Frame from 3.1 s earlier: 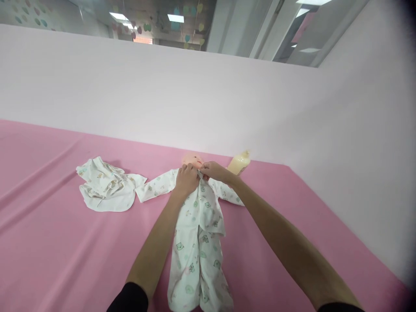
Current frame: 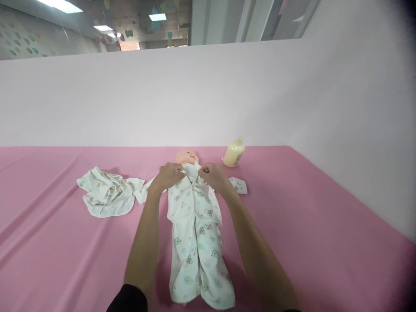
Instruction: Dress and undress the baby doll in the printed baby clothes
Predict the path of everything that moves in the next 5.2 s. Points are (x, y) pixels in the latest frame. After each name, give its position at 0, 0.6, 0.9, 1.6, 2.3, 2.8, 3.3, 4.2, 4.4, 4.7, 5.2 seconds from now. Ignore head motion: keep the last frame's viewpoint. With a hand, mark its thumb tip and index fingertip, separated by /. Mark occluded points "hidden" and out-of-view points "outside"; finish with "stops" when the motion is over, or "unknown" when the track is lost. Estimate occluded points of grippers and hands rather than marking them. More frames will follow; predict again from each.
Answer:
printed baby shirt: (194, 197) (191, 199) (189, 199) (189, 200) (193, 203) (174, 188) (220, 181) (224, 180) (222, 181) (222, 184) (225, 179)
printed baby pants: (198, 258) (198, 258) (198, 258) (198, 258) (198, 258) (198, 258) (198, 258) (198, 258) (198, 258) (198, 258) (198, 243)
left hand: (186, 173)/(182, 179) (186, 173)/(182, 179) (186, 173)/(182, 179) (186, 186)/(187, 188) (192, 190)/(185, 196) (167, 177)/(165, 182) (160, 174)/(159, 163) (162, 168)/(160, 171) (159, 170)/(156, 171) (160, 175)/(152, 172) (178, 185)/(177, 186)
right hand: (200, 174)/(203, 178) (198, 190)/(197, 195) (196, 190)/(195, 192) (197, 188)/(197, 191) (198, 187)/(199, 192) (213, 181)/(217, 184) (238, 169)/(237, 175) unknown

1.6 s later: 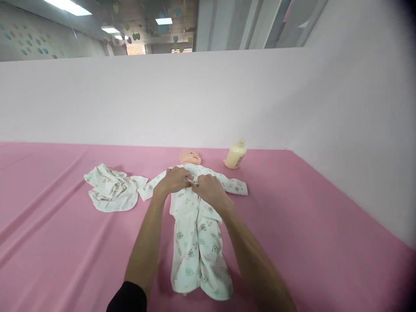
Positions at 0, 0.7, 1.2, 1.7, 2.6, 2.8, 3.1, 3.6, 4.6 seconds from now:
printed baby shirt: (191, 198) (196, 200) (177, 186) (222, 181) (225, 181) (224, 182) (224, 184) (227, 178) (227, 178)
printed baby pants: (198, 251) (198, 251) (198, 251) (198, 251) (198, 251) (198, 251) (198, 251) (202, 237) (201, 232)
left hand: (189, 184)/(190, 186) (195, 187)/(189, 192) (171, 174)/(170, 179) (164, 172)/(163, 162) (165, 167)/(163, 170) (162, 169)/(159, 169) (164, 173)/(156, 170) (181, 183)/(180, 184) (180, 187)/(173, 189)
right hand: (200, 186)/(199, 189) (201, 185)/(202, 190) (216, 180)/(219, 183) (240, 170)/(238, 175) unknown

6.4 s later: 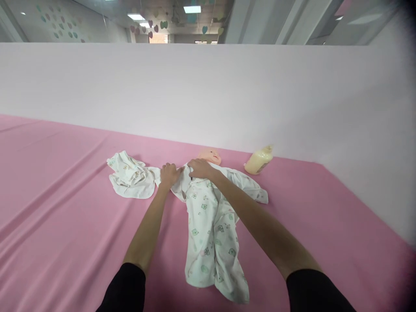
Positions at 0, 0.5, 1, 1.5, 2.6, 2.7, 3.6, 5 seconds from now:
printed baby shirt: (181, 182) (181, 183) (178, 182) (179, 183) (174, 182) (173, 182) (173, 183) (171, 187)
left hand: (183, 167)/(177, 171) (177, 171)/(177, 175) (176, 176)/(167, 177) (173, 178)/(171, 173) unknown
right hand: (192, 174)/(189, 171) (191, 177)/(186, 169) (186, 177)/(185, 168) (187, 175)/(187, 167) (183, 177)/(188, 166) (183, 178)/(188, 166) (188, 175)/(184, 169) (181, 178)/(178, 170)

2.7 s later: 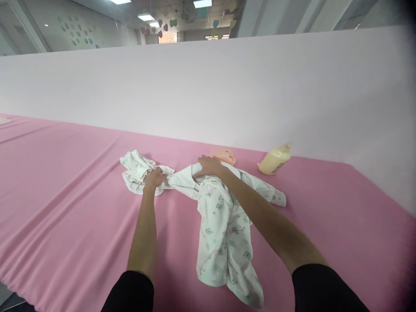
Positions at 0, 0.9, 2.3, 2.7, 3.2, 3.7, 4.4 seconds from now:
printed baby shirt: (184, 180) (184, 182) (182, 186) (179, 186) (182, 187) (185, 191) (185, 187)
left hand: (167, 174)/(163, 173) (165, 186)/(166, 182) (163, 191)/(163, 186) (156, 191)/(154, 189) (175, 182)/(173, 177) (182, 183)/(177, 184) (174, 182)/(170, 185)
right hand: (194, 177)/(198, 165) (198, 174)/(195, 168) (192, 176)/(189, 168) (193, 176)/(191, 167) (191, 180)/(187, 170) stops

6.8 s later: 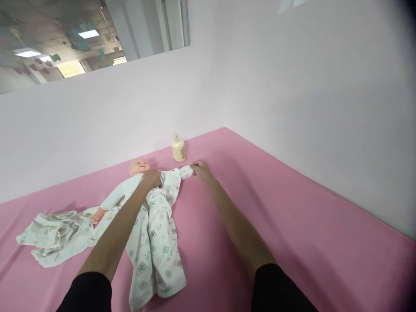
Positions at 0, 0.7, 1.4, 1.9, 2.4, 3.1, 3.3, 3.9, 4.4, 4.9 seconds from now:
printed baby shirt: (172, 182) (171, 181) (178, 180) (177, 183) (175, 182) (178, 182) (179, 181) (179, 185) (181, 185) (187, 180)
left hand: (158, 184)/(160, 178) (157, 180)/(159, 176) (161, 179)/(157, 175) (160, 180)/(159, 175) (161, 181)/(164, 173) (162, 179)/(161, 174) (161, 179)/(160, 176) (163, 180)/(161, 175) (166, 179)/(169, 176) (169, 177)/(168, 174)
right hand: (190, 166)/(191, 168) (190, 155)/(192, 158) (206, 151)/(206, 153) (187, 166)/(192, 174) (182, 164)/(182, 169) (192, 160)/(195, 161) (194, 159)/(197, 160) (184, 168)/(192, 170) (182, 167)/(187, 172) (196, 166)/(197, 169)

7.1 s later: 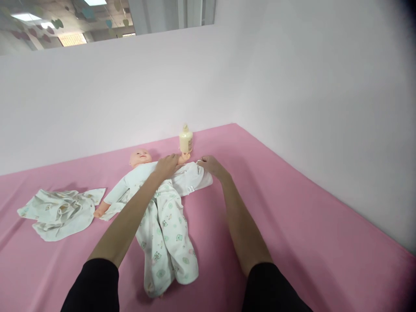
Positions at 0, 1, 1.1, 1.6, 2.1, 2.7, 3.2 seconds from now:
printed baby shirt: (192, 179) (184, 186) (179, 191) stops
left hand: (184, 165)/(179, 161) (168, 177)/(167, 170) (152, 183)/(153, 175) (128, 203)/(128, 198) (128, 184)/(140, 189) (132, 184)/(144, 186) (132, 182)/(144, 185)
right hand: (199, 164)/(206, 164) (189, 169)/(190, 171) (190, 171)/(191, 173) (182, 173)/(183, 173) (159, 176)/(159, 183) (155, 179)/(155, 187) (159, 177)/(155, 184)

